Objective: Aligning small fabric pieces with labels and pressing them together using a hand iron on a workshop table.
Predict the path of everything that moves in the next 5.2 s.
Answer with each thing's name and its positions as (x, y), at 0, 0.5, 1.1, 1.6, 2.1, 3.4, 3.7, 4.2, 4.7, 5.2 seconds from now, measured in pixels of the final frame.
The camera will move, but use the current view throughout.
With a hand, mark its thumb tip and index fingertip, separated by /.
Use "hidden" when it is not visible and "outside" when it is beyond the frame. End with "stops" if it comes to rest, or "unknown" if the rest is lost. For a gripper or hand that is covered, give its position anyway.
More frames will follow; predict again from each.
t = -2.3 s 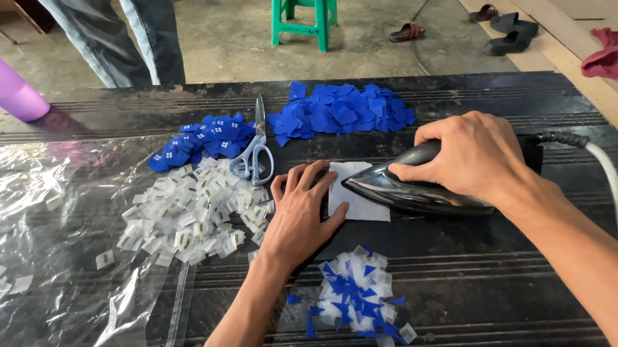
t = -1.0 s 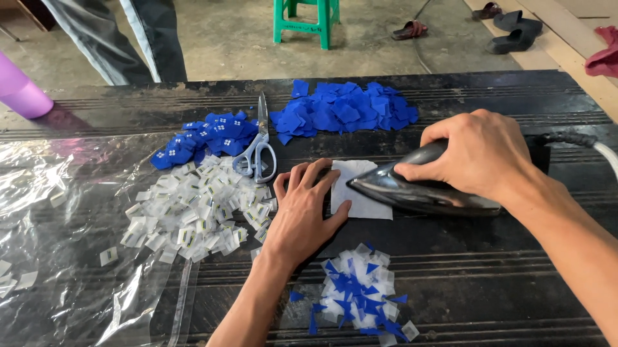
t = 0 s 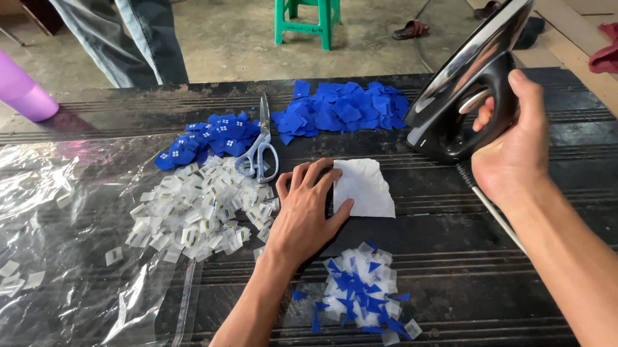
white pressing cloth: (362, 188) (364, 185) (366, 184) (360, 165) (344, 164) (300, 160) (293, 164) stops
small blue fabric piece: hidden hidden hidden (350, 190) (353, 188) (358, 184) stops
left hand: (351, 201)/(341, 175) (350, 200)/(342, 171) (355, 211)/(355, 188) (335, 182)/(345, 180) (331, 184)/(335, 179) (312, 175)/(309, 177) (333, 180)/(331, 167) (362, 193)/(358, 156) (364, 190)/(344, 145) (362, 192)/(343, 149)
right hand: (516, 74)/(504, 87) (513, 85)/(498, 104) (431, 162)/(440, 166) (403, 168)/(405, 174) (361, 198)/(357, 186) (359, 195)/(354, 179) (352, 196)/(349, 168) (355, 198)/(355, 164) (359, 195)/(358, 169) (357, 195)/(358, 175)

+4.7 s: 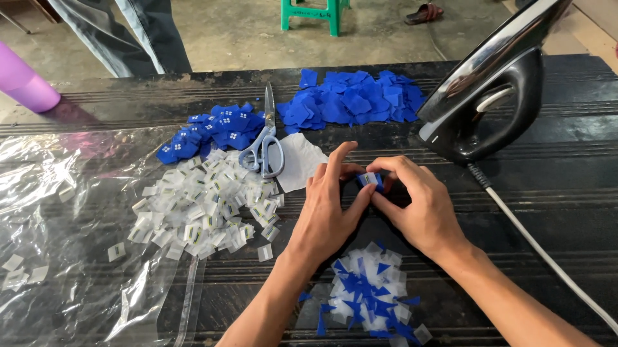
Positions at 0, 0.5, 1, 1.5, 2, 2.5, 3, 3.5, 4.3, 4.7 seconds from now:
small blue fabric piece: (370, 181) (371, 181) (367, 181) (360, 175) (360, 174) (361, 170) (360, 171) (366, 180) (362, 173) (360, 175)
small translucent label: (368, 179) (371, 181) (365, 177) (363, 175) (362, 176) (363, 177) (363, 177) (370, 177) (362, 244) (362, 244)
left hand: (374, 188)/(353, 140) (372, 191)/(352, 145) (363, 187)/(348, 143) (360, 187)/(344, 141) (354, 188)/(343, 143) (358, 190)/(346, 146) (360, 192)/(349, 144) (357, 192)/(349, 146) (350, 184)/(340, 156) (363, 186)/(345, 156)
right hand: (368, 193)/(368, 166) (366, 193)/(368, 172) (364, 192)/(364, 174) (364, 185)/(361, 173) (365, 185)/(362, 174) (363, 187)/(365, 177) (363, 186)/(365, 177) (374, 175)/(373, 172) (383, 176)/(379, 165) (364, 180)/(365, 156)

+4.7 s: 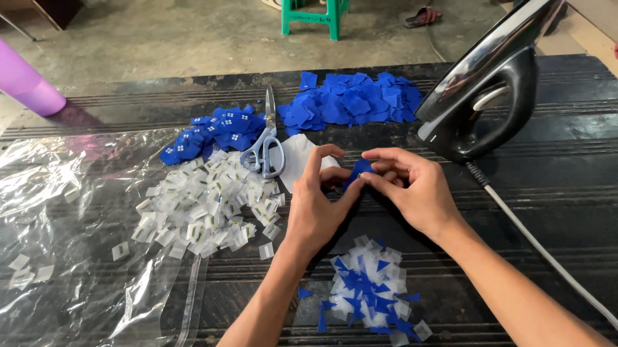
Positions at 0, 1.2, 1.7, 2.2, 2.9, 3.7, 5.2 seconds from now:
small blue fabric piece: (359, 173) (360, 176) (362, 177) (313, 142) (235, 126) stops
left hand: (363, 184)/(344, 155) (356, 187)/(341, 152) (356, 186)/(342, 153) (307, 149)/(308, 139) (339, 170)/(346, 162) (336, 176)/(340, 173) (331, 177)/(325, 143)
right hand: (363, 179)/(364, 155) (364, 178)/(365, 155) (366, 178)/(365, 155) (375, 167)/(369, 157) (370, 171)/(364, 162) (353, 112)/(353, 113) (369, 180)/(371, 172)

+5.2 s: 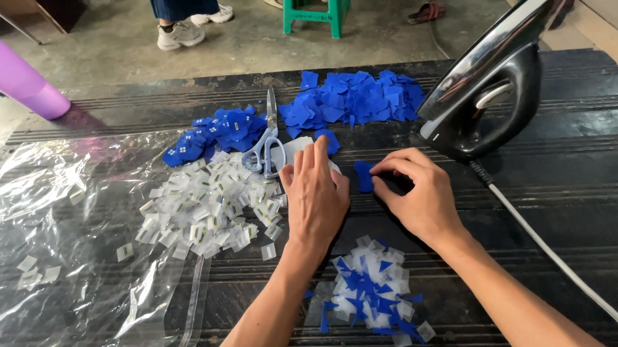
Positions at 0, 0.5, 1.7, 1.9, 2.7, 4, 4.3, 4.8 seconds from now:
small translucent label: hidden hidden (361, 166) (366, 172) (374, 164) (362, 174) (370, 172) (367, 180)
left hand: (333, 177)/(326, 143) (245, 183)/(246, 164) (359, 167)/(357, 153) (363, 168)/(365, 159) (356, 172)/(357, 159) (356, 189)/(356, 166) (362, 186)/(370, 162) (364, 185)/(367, 178)
right hand: (371, 179)/(373, 171) (377, 172)/(375, 170) (368, 176)/(369, 160) (367, 181)/(370, 157) (370, 174)/(375, 165) (366, 183)/(364, 166) (368, 183)/(370, 160) (366, 183)/(374, 149)

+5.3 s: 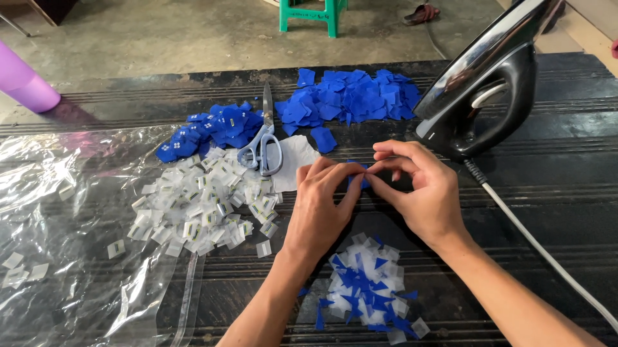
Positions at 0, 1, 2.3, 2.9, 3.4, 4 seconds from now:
left hand: (361, 177)/(364, 172) (355, 174)/(356, 174) (351, 190)/(347, 174) (352, 190)/(347, 172) (352, 190)/(348, 173) (321, 193)/(320, 162)
right hand: (363, 177)/(375, 147) (363, 168)/(364, 167) (359, 183)/(357, 170) (358, 183)/(358, 167) (359, 183)/(359, 164) (368, 166)/(371, 156)

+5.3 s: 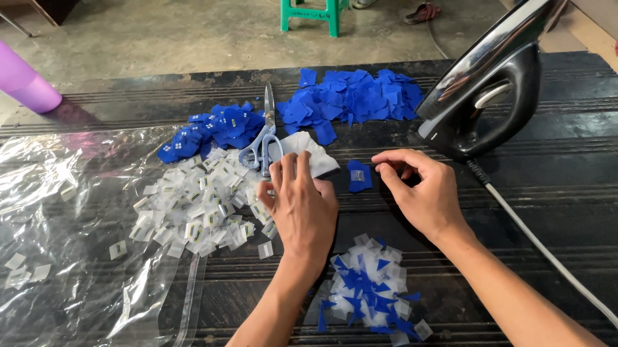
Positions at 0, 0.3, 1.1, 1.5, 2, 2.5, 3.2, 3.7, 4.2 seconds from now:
black and chrome clothes iron: (484, 82) (484, 82) (484, 82) (484, 82) (484, 82) (483, 81) (469, 172) (463, 176) (464, 176)
white pressing cloth: (306, 154) (316, 143) (371, 177) (366, 179) (367, 180) (372, 181) (371, 185) stops
left hand: (314, 189)/(309, 159) (314, 172)/(322, 157) (369, 195)/(352, 169) (359, 192)/(351, 169) (359, 191)/(352, 167) (359, 186)/(352, 168) (366, 196)/(350, 167) stops
right hand: (382, 167)/(375, 159) (382, 158)/(373, 161) (381, 160)/(389, 149) (375, 184)/(368, 174) (371, 178)/(369, 172) (489, 111)/(510, 125) (444, 108)/(479, 135) (427, 130)/(464, 131) (426, 131)/(466, 143)

